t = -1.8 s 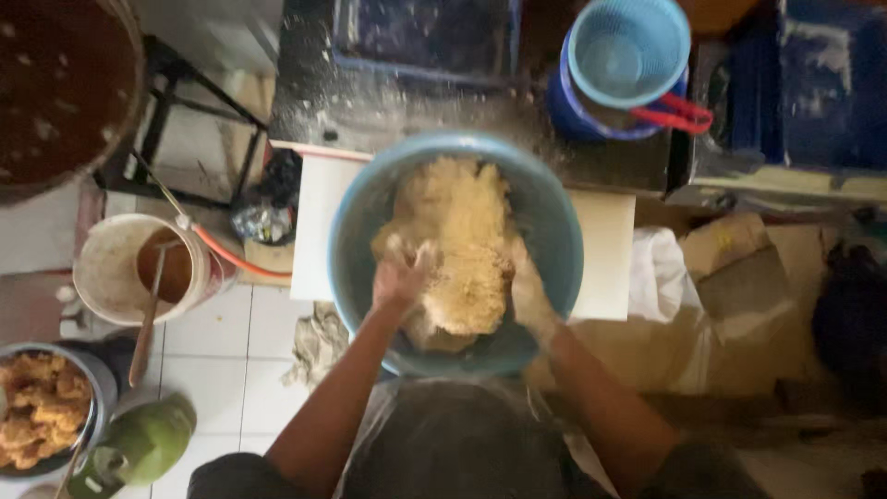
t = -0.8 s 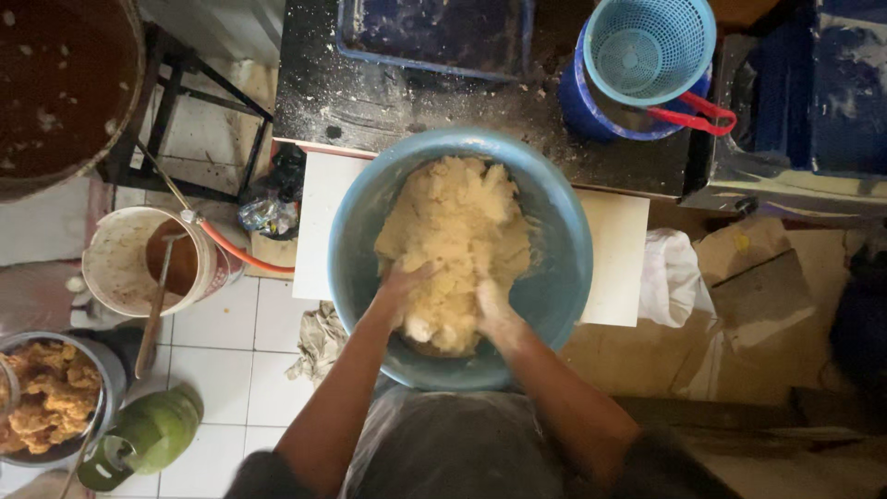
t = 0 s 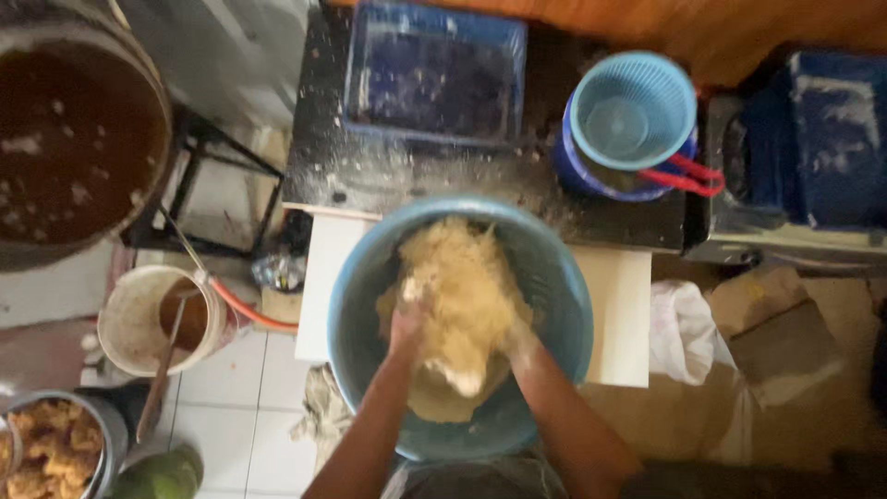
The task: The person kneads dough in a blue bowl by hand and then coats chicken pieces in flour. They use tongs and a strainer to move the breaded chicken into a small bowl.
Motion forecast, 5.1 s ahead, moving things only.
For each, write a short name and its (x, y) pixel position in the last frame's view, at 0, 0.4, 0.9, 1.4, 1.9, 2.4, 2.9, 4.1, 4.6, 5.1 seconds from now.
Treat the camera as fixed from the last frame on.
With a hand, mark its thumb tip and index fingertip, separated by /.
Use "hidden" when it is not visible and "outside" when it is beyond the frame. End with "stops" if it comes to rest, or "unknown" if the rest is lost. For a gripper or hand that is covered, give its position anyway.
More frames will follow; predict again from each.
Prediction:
heap of breading flour: (455, 313) (453, 312) (450, 336) (457, 333) (444, 316) (446, 295) (450, 324) (452, 335) (463, 345) (445, 319)
left hand: (426, 285)/(427, 280) (394, 253)/(392, 249) (414, 299)/(417, 293) (431, 284)/(432, 281) (436, 305)/(438, 302) (431, 298)/(432, 294) (401, 276)/(403, 275) (480, 366)/(459, 336) (469, 370)/(463, 333) (456, 355)/(452, 346)
right hand: (484, 264)/(463, 265) (514, 247)/(499, 251) (488, 283)/(465, 292) (488, 274)/(457, 283) (476, 285)/(450, 293) (475, 292)/(453, 299) (518, 258)/(504, 268) (502, 383)/(488, 332) (516, 350)/(517, 315) (441, 271)/(454, 248)

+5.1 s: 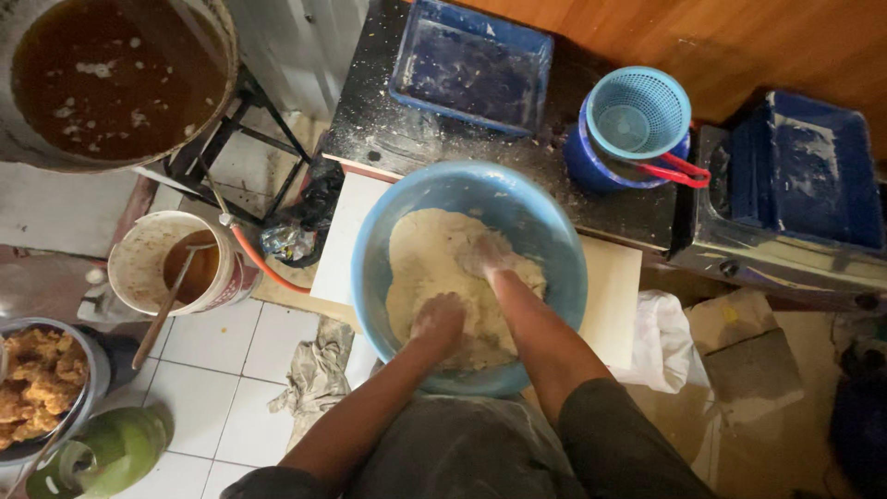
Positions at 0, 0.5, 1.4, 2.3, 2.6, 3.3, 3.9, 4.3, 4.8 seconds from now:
floured chicken wing: hidden (494, 233) (480, 226) (469, 221) (499, 213) (481, 236) (487, 222) (479, 224) (496, 239)
floured chicken piece: hidden hidden (442, 226) (455, 232) (399, 245) (452, 243) (422, 233) (458, 233) (406, 210)
left hand: (457, 326)/(455, 319) (448, 317)/(432, 306) (454, 220)/(434, 214) (482, 245)/(457, 219) (406, 231)/(403, 233) (438, 226)/(434, 228) (437, 232)/(447, 234) (437, 229)/(439, 237) (420, 193)/(406, 189)
right hand: (452, 249)/(465, 233) (493, 239)/(491, 229) (497, 226)/(506, 215) (480, 233)/(472, 238) (486, 219)/(490, 213) (491, 219)/(495, 213) (501, 215)/(501, 211) (495, 228)/(502, 222) (512, 242)/(516, 229)

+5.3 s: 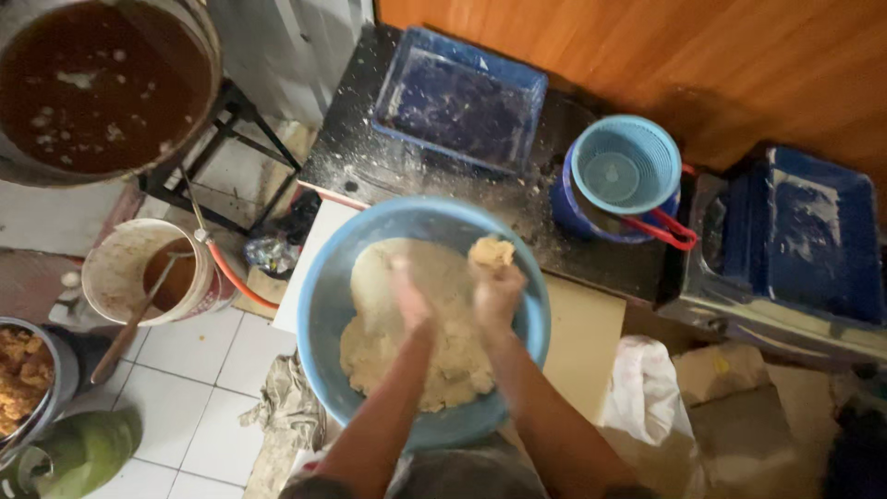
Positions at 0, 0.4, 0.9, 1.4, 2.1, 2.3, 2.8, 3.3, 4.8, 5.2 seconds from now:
blue plastic tray: (459, 101) (459, 101) (459, 101) (447, 96) (461, 160) stops
floured chicken wing: (491, 254) (464, 271) (479, 151) stops
floured chicken piece: (398, 266) (441, 271) (486, 181) stops
floured chicken piece: hidden hidden hidden (451, 341) (442, 287) (455, 287) (481, 280) (486, 255) (447, 254) (456, 247)
floured chicken piece: hidden hidden hidden hidden hidden hidden hidden (392, 285) (359, 289) (418, 271)
left hand: (416, 267)/(421, 258) (427, 274)/(421, 263) (472, 358)/(456, 324) (447, 360)/(436, 346) (437, 297)/(439, 280) (450, 295)/(448, 277) (471, 336)/(460, 313) (400, 286)/(390, 275) (367, 283)/(359, 275) (402, 268)/(393, 264)
right hand: (477, 274)/(485, 266) (470, 269)/(478, 259) (508, 161)/(524, 161) (451, 165)/(460, 139) (444, 305)/(436, 268) (456, 308)/(452, 285) (488, 282)/(477, 264) (487, 265)/(479, 246) (441, 266)/(439, 261) (458, 269)/(462, 258)

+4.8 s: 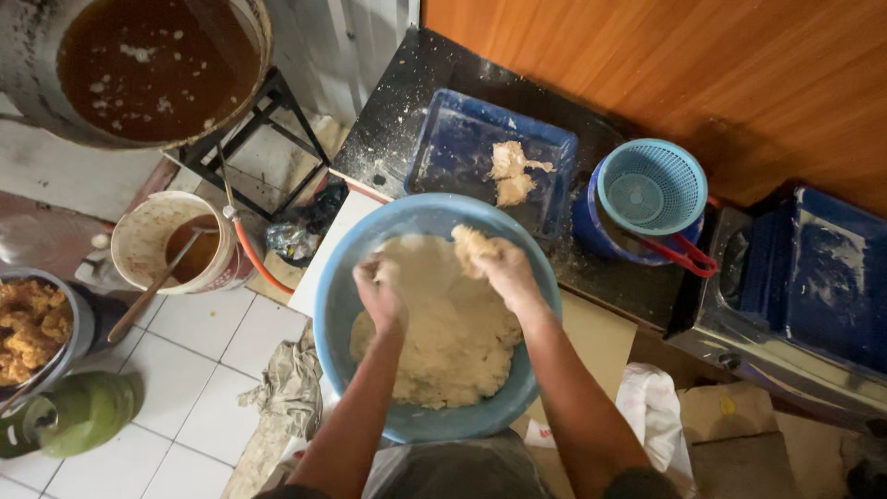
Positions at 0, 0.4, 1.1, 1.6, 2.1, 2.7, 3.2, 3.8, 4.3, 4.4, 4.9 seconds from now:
floured chicken piece: (473, 248) (481, 243) (487, 243) (480, 245) (513, 186) stops
floured chicken piece: (384, 270) (441, 263) (405, 252) (408, 253) (435, 210) (471, 154) stops
floured chicken piece: hidden hidden hidden hidden hidden (454, 310) (498, 288) (474, 287) (455, 282) (464, 284) (486, 266)
left hand: (393, 265)/(386, 258) (427, 257)/(418, 254) (424, 251)/(444, 246) (423, 256)/(431, 246) (473, 396)/(492, 384) (444, 309)/(437, 300) (460, 367)/(451, 335) (409, 296)/(410, 287) (456, 283)/(444, 266) (447, 264)/(440, 250) (515, 331)/(516, 312)
right hand: (467, 256)/(465, 253) (483, 263)/(488, 253) (484, 257)/(498, 258) (484, 255)/(490, 252) (523, 193)/(532, 184) (462, 311)/(457, 296) (494, 294)/(496, 277) (485, 297)/(484, 287) (461, 295)/(462, 284) (467, 293)/(472, 284) (495, 275)/(489, 270)

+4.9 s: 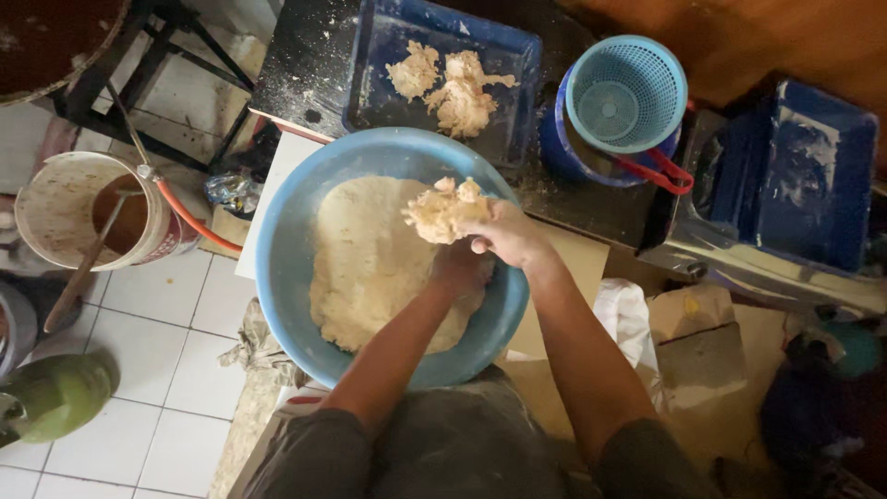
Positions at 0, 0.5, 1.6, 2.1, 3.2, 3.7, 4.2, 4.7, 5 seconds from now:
floured chicken piece: (446, 211) (448, 202) (453, 196) (444, 186) (427, 198) (456, 182) (432, 184) (431, 192) (442, 83)
floured chicken piece: hidden hidden (382, 230) (358, 223) (383, 220) (361, 215) (348, 206) (392, 200) (409, 87)
left hand: (488, 272)/(487, 251) (484, 279)/(480, 263) (381, 233)/(373, 214) (387, 225)/(363, 220) (397, 218)/(372, 220) (374, 215)/(355, 205) (375, 214)/(358, 199) (398, 198)/(383, 199) (393, 116)/(359, 86)
right hand: (457, 221)/(450, 214) (453, 209)/(451, 201) (457, 199)/(453, 194) (422, 198)/(427, 190) (427, 202)/(438, 199) (433, 196)/(444, 193) (427, 200)/(442, 198) (420, 203)/(433, 199) (438, 98)/(452, 75)

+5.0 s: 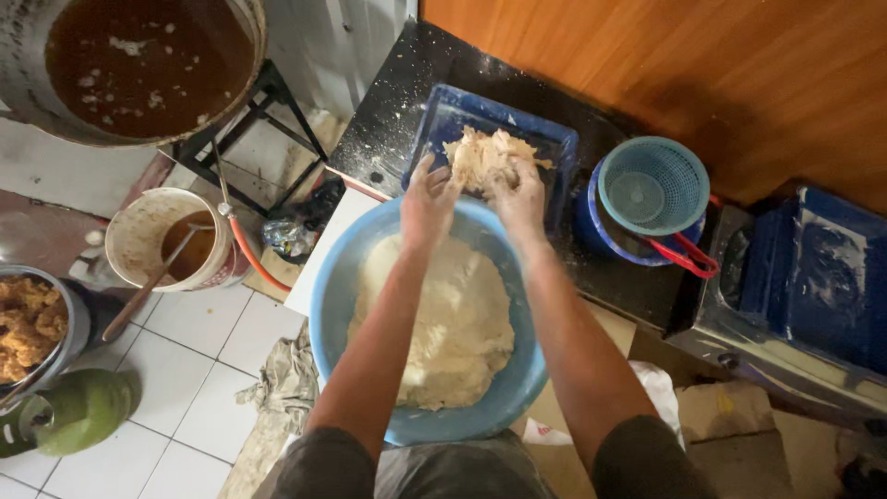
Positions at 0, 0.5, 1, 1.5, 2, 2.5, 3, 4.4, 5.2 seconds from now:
floured chicken piece: hidden hidden hidden (470, 292) (464, 278) (486, 254) (482, 249) (479, 249) (497, 256)
floured chicken piece: hidden hidden hidden (411, 285) (395, 270) (395, 261) (403, 265) (389, 270) (471, 247)
left hand: (457, 183)/(431, 156) (405, 312)/(384, 320) (414, 302)/(418, 284) (418, 300)/(409, 282) (402, 282)/(395, 265) (425, 267)/(403, 264) (427, 270)/(399, 268) (398, 256)/(396, 253) (436, 250)/(440, 245)
right hand: (496, 173)/(510, 156) (470, 291)/(477, 296) (460, 285)/(441, 290) (464, 295)/(463, 285) (469, 292)/(469, 275) (475, 251)/(491, 239) (471, 258)/(494, 241) (478, 244)/(491, 239) (491, 256)/(497, 249)

